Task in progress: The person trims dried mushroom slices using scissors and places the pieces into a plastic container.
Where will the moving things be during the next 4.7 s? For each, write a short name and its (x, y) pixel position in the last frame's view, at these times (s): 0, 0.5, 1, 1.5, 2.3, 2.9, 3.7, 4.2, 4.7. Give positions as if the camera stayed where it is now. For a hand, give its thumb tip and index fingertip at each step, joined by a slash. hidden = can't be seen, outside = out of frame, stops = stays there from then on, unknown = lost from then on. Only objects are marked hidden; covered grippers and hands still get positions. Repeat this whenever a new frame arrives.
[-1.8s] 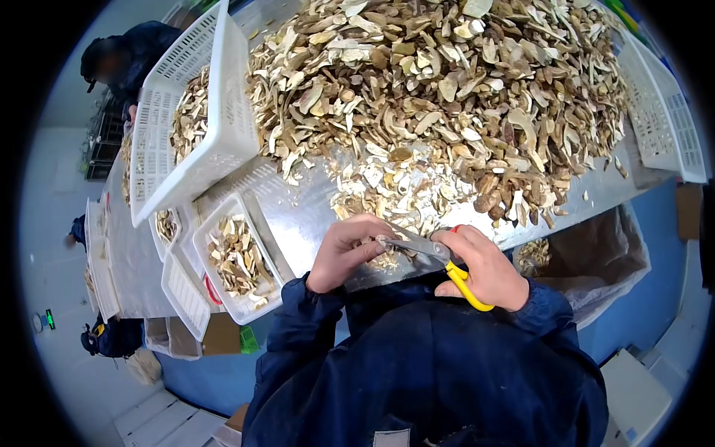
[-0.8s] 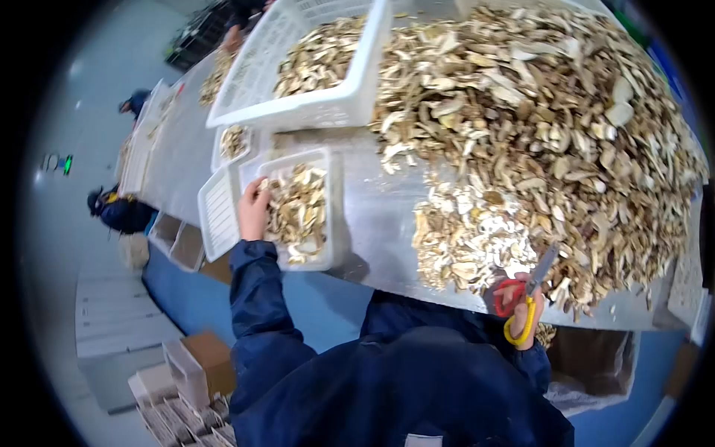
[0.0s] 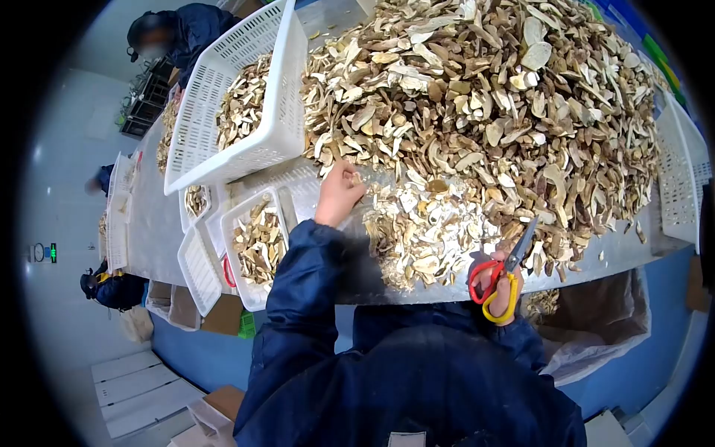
scissors with red and yellow handles: (506, 269) (505, 269) (505, 268) (507, 266) (461, 273) (449, 281) (455, 283) (441, 286) (437, 286)
small bunch of dried mushroom slices: hidden hidden hidden (322, 224) (370, 215) (373, 228) (370, 205) (387, 227) (383, 230)
left hand: (362, 186)/(353, 174) (312, 199)/(315, 198) (318, 171)/(318, 169) (327, 196)/(334, 186) (394, 218)/(389, 223) (388, 240)/(385, 242) (381, 209)/(381, 197) (398, 229)/(398, 219) (395, 238)/(394, 230)
right hand: (505, 279)/(493, 253) (505, 280)/(493, 252) (503, 279)/(492, 252) (503, 276)/(493, 252) (443, 296)/(464, 254) (432, 306)/(444, 279) (441, 303)/(451, 273) (430, 300)/(445, 272) (424, 297)/(438, 272)

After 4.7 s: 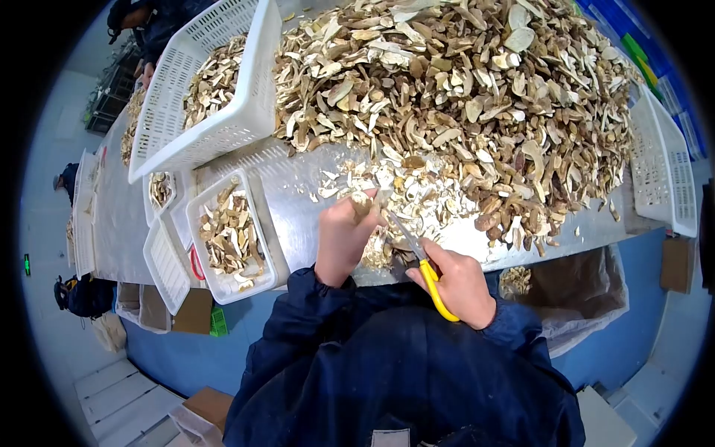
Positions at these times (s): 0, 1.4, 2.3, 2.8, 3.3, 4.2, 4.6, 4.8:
scissors with red and yellow handles: (423, 260) (482, 240) (454, 258) (429, 270) (472, 237) stops
small bunch of dried mushroom slices: (363, 205) (230, 195) hidden hidden hidden hidden hidden hidden
small bunch of dried mushroom slices: hidden hidden (330, 191) (387, 230) (312, 190) (260, 169) (299, 147) (304, 154)
left hand: (376, 213)/(375, 205) (230, 195)/(225, 191) (320, 190)/(354, 193) (388, 230)/(387, 254) (309, 174)/(320, 168) (257, 143)/(255, 137) (308, 148)/(298, 144) (307, 151)/(305, 149)
right hand: (411, 273)/(424, 246) (466, 243)/(471, 223) (431, 277)/(447, 231) (412, 291)/(424, 246) (473, 246)/(452, 224) (476, 244)/(458, 225) (473, 242)/(458, 224) (471, 241)/(459, 224)

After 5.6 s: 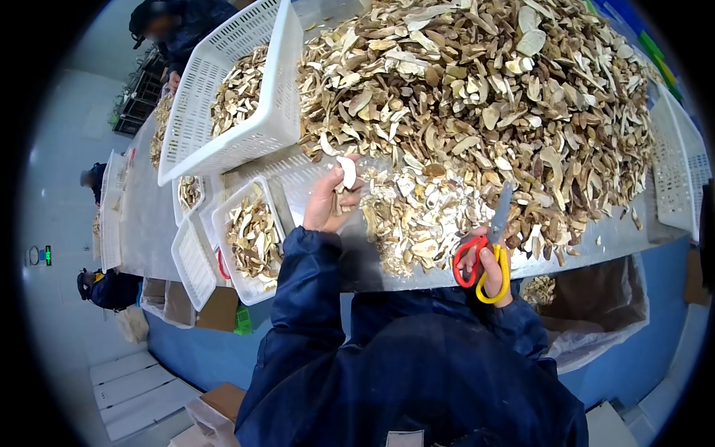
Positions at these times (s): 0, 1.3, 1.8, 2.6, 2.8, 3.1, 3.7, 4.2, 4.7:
scissors with red and yellow handles: (490, 242) (491, 243) (490, 244) (451, 251) (452, 252) (458, 254) (459, 259) (493, 241) (508, 245)
small bunch of dried mushroom slices: (343, 182) (323, 151) (326, 174) (402, 210) (407, 216) (414, 219) (385, 226) (278, 226) hidden
left hand: (341, 171)/(353, 159) (332, 156)/(314, 150) (311, 172)/(324, 158) (412, 214)/(414, 203) (405, 213)/(415, 208) (406, 216)/(411, 210) (379, 228)/(381, 221) (290, 221)/(281, 202) (403, 188)/(401, 172)
right hand: (482, 249)/(474, 232) (485, 248)/(482, 231) (484, 247)/(480, 227) (431, 275)/(442, 233) (432, 272)/(440, 239) (437, 278)/(447, 243) (441, 277)/(450, 261) (479, 247)/(482, 227) (500, 252)/(496, 230)

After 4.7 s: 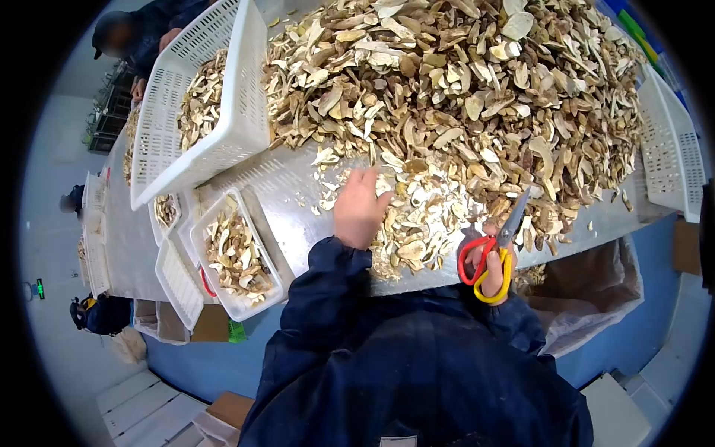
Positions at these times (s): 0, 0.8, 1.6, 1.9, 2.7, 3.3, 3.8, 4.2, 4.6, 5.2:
scissors with red and yellow handles: (499, 242) (500, 243) (458, 275) (449, 278) (455, 278) (441, 282) (487, 245) (498, 242) stops
small bunch of dried mushroom slices: hidden (334, 165) (407, 228) (403, 231) (386, 233) (389, 234) (356, 219) (414, 170) (375, 174) (376, 179)
left hand: (384, 190)/(380, 172) (336, 173)/(335, 164) (420, 241)/(412, 231) (409, 238)/(401, 236) (387, 234)/(388, 226) (403, 236)/(402, 231) (354, 193)/(369, 196) (417, 175)/(416, 166) (367, 164)/(381, 157) (403, 150)/(400, 135)
right hand: (492, 251)/(486, 227) (492, 249)/(486, 228) (435, 302)/(455, 252) (433, 291)/(446, 264) (436, 301)/(447, 266) (424, 299)/(438, 273) (484, 255)/(470, 234) (496, 251)/(479, 232) stops

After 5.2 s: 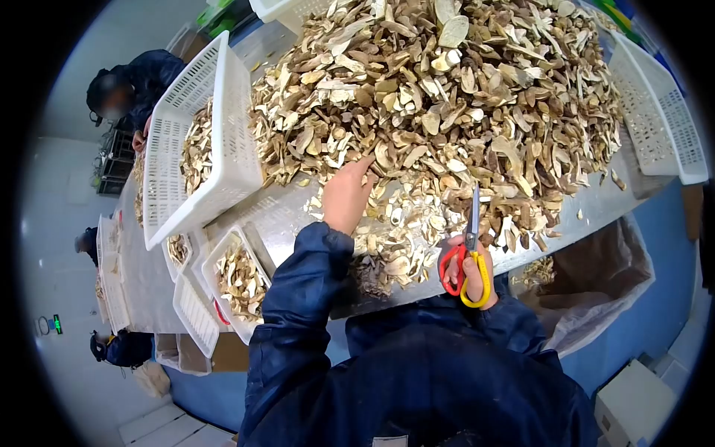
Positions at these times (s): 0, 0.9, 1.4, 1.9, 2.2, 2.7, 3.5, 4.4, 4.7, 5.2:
scissors with red and yellow handles: (469, 246) (468, 247) (468, 248) (468, 248) (468, 249) (440, 261) (421, 256) (430, 270) (468, 256) (471, 251)
small bunch of dried mushroom slices: (352, 204) (356, 209) (351, 176) (373, 165) (372, 164) (345, 210) (363, 232) (348, 255) (373, 190) (359, 185)
left hand: (374, 174)/(370, 161) (356, 211)/(352, 201) (367, 179)/(366, 173) (384, 168)/(371, 159) (379, 165)/(369, 158) (357, 212)/(356, 204) (378, 228)/(371, 223) (353, 249)/(355, 238) (392, 197)/(399, 184) (359, 165)/(368, 165)
right hand: (466, 258)/(451, 241) (462, 258)/(450, 240) (464, 260)/(451, 241) (461, 260)/(450, 243) (462, 260)/(451, 242) (421, 285)/(425, 251) (404, 275)/(418, 241) (412, 289)/(421, 264) (459, 268)/(454, 239) (461, 260)/(455, 239)

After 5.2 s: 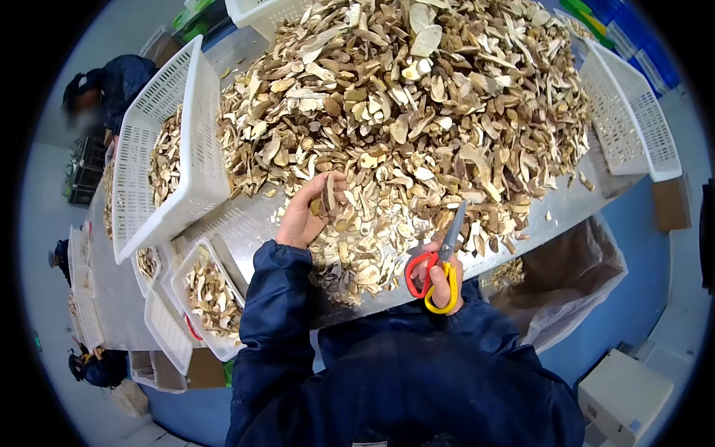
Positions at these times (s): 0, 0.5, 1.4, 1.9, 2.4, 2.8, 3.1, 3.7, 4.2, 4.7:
scissors with red and yellow handles: (441, 257) (442, 258) (441, 259) (416, 250) (396, 257) (411, 257) (423, 257) (423, 257) (423, 257) (415, 245)
translucent rectangular plastic container: (211, 297) (211, 297) (211, 297) (221, 298) (240, 295) (384, 199) (517, 120) (661, 79) (263, 211) (234, 280)
small bunch of dried mushroom slices: (327, 196) (381, 183) (194, 316) hidden hidden hidden hidden hidden hidden hidden
left hand: (327, 175)/(336, 174) (393, 187)/(394, 181) (194, 319)/(187, 313) (214, 348)/(208, 350) (225, 358)/(227, 361) (300, 279)/(299, 266) (336, 234)/(354, 223) (298, 262)/(298, 251) (291, 280)/(305, 266) (243, 314)/(275, 297)
right hand: (432, 267)/(424, 246) (431, 267)/(425, 248) (433, 261)/(428, 240) (421, 260)/(419, 232) (410, 267)/(412, 245) (456, 295)/(467, 239) (600, 191)/(583, 167) (656, 116)/(650, 102) (370, 269)/(354, 228) (439, 273)/(434, 243)

